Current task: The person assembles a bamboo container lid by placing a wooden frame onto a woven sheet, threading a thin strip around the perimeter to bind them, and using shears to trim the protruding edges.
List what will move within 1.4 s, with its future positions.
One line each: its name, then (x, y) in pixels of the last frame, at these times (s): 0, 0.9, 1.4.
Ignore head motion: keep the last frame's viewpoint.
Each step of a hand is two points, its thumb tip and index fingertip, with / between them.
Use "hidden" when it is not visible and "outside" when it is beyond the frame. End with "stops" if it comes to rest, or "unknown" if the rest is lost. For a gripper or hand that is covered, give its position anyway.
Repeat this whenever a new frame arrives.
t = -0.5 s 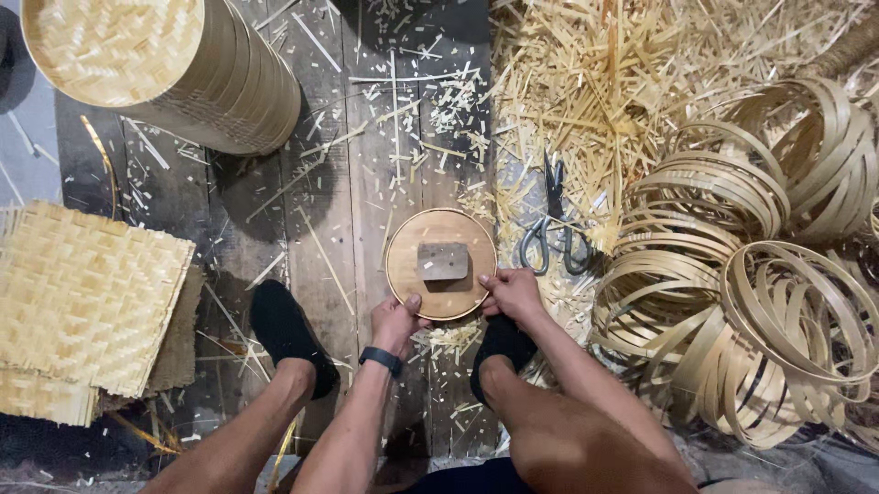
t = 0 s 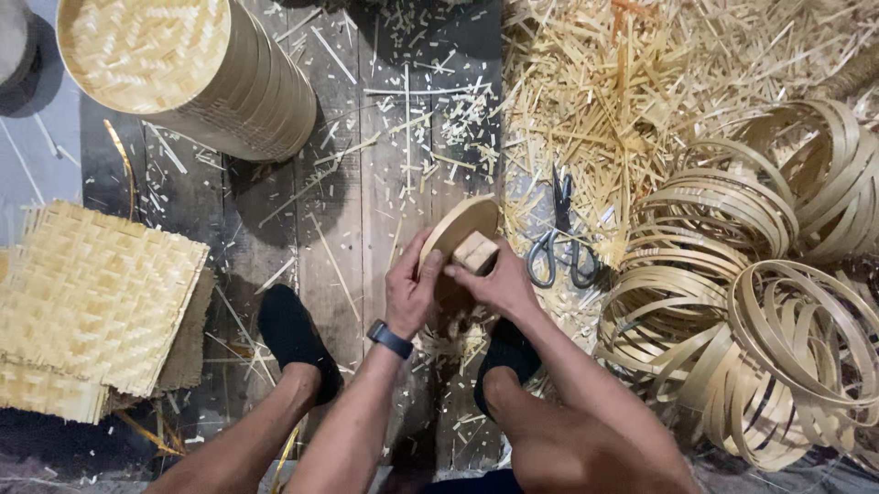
round wooden mold with block handle: (464, 247) (470, 235) (482, 260)
round woven bamboo lid: (453, 250) (460, 226) (354, 230)
left hand: (437, 255)/(430, 226) (440, 213)/(444, 219) (278, 193)/(307, 206)
right hand: (448, 274)/(485, 236) (453, 264)/(475, 235) (495, 280)/(497, 255)

